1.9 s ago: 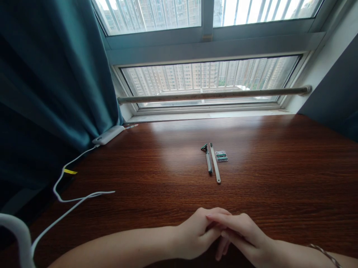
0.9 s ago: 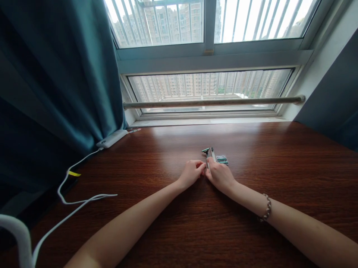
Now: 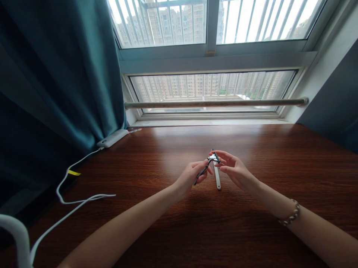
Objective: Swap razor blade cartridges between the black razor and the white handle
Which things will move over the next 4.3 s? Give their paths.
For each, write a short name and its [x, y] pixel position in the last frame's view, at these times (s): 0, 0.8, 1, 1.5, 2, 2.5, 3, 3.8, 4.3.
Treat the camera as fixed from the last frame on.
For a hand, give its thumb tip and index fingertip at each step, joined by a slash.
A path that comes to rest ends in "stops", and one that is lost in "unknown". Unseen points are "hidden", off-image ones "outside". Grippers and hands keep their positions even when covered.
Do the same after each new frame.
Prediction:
black and grey razor handle: [204, 169] [206, 172] [206, 172] [206, 172] [206, 172] [197, 168] [198, 168] [193, 170] [198, 178]
black and green razor cartridge: [217, 158] [218, 161] [218, 162] [219, 162] [219, 161] [207, 180] [206, 187] stops
white toothbrush: [216, 170] [216, 170] [216, 170] [216, 170] [216, 170] [216, 170] [215, 165] [234, 162] [230, 177]
left hand: [206, 160]/[213, 175] [210, 164]/[208, 181] [211, 164]/[207, 181] [210, 165]/[207, 182] [210, 166]/[205, 182] [197, 154]/[200, 174] [198, 155]/[201, 172] [199, 171]/[199, 172] [199, 182]/[201, 182]
right hand: [219, 168]/[214, 153] [221, 169]/[214, 155] [221, 169]/[213, 155] [221, 170]/[214, 155] [222, 168]/[215, 154] [208, 189]/[204, 178] [212, 175]/[212, 173] [238, 172]/[235, 171] [236, 181]/[246, 189]

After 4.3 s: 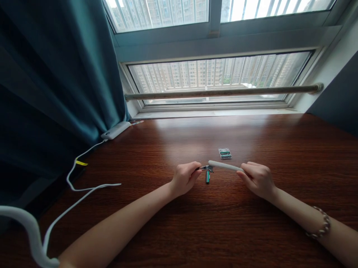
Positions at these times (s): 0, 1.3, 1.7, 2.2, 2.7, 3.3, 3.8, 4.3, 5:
left hand: [200, 172]/[203, 173] [197, 169]/[200, 170] [196, 170]/[198, 170] [200, 166]/[198, 164] [201, 166]/[198, 165] [200, 166]/[199, 166] [198, 165]/[198, 168] [199, 161]/[205, 172] [203, 165]/[204, 169]
right hand: [238, 172]/[248, 180] [238, 170]/[246, 179] [237, 172]/[245, 180] [235, 172]/[241, 176] [234, 173]/[235, 170] [236, 169]/[237, 170] [236, 170]/[236, 174] [237, 172]/[232, 171] [234, 174]/[231, 171]

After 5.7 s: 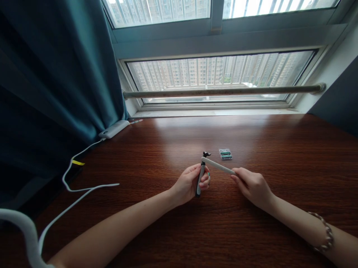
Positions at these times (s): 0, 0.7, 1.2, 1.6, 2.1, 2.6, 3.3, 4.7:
black and grey razor handle: [201, 173] [197, 170] [196, 172] [196, 171] [198, 173] [195, 169] [188, 170] [188, 167]
white toothbrush: [227, 170] [229, 167] [231, 165] [232, 165] [231, 166] [231, 161] [231, 164] [221, 169]
left hand: [203, 166]/[208, 172] [201, 165]/[208, 167] [201, 165]/[207, 167] [201, 165]/[206, 166] [201, 164]/[206, 166] [198, 160]/[201, 161] [193, 160]/[189, 166] [214, 190]/[215, 178]
right hand: [235, 178]/[231, 174] [235, 176]/[232, 173] [237, 175]/[234, 171] [238, 174]/[235, 171] [237, 175]/[233, 172] [239, 171]/[233, 171] [239, 171]/[235, 173] [220, 178]/[221, 183]

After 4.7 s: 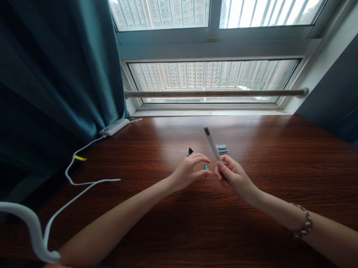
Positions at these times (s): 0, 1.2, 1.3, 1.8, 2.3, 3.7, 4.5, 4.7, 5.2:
black and green razor cartridge: [206, 170] [206, 164] [207, 163] [208, 168] [218, 153] stops
white toothbrush: [218, 157] [191, 174] [194, 175] [195, 176] [204, 165] [202, 166] [204, 167] [198, 170] [201, 175]
left hand: [212, 175]/[213, 166] [204, 157]/[204, 163] [206, 159]/[209, 167] [208, 162]/[210, 171] [210, 165]/[211, 170] [209, 166]/[209, 171] [210, 167]/[210, 172] [206, 162]/[206, 167] [209, 166]/[212, 173]
right hand: [217, 163]/[218, 169] [206, 170]/[207, 160] [206, 170]/[208, 158] [208, 176]/[207, 161] [222, 154]/[214, 150] [221, 155]/[214, 151] [221, 155]/[215, 150] [219, 156]/[215, 150] [218, 159]/[218, 147]

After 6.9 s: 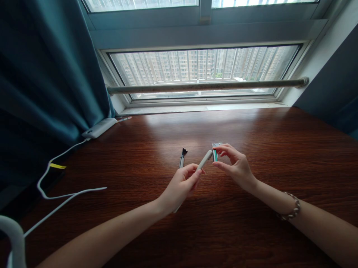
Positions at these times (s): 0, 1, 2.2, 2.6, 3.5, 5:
right hand: [214, 164]/[214, 150] [213, 165]/[212, 152] [217, 158]/[217, 149] [217, 158]/[217, 148] [214, 165]/[218, 144] [214, 163]/[225, 148]

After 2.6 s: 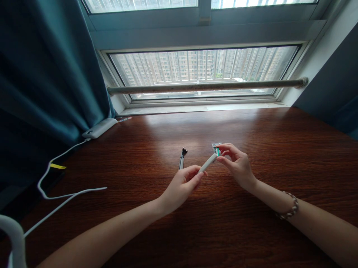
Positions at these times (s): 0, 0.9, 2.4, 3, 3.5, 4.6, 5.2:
black and green razor cartridge: [218, 152] [216, 157] [216, 159] stops
right hand: [217, 158]/[217, 148] [214, 165]/[217, 144] [214, 163]/[224, 148] [214, 165]/[225, 149] [213, 168]/[226, 148] stops

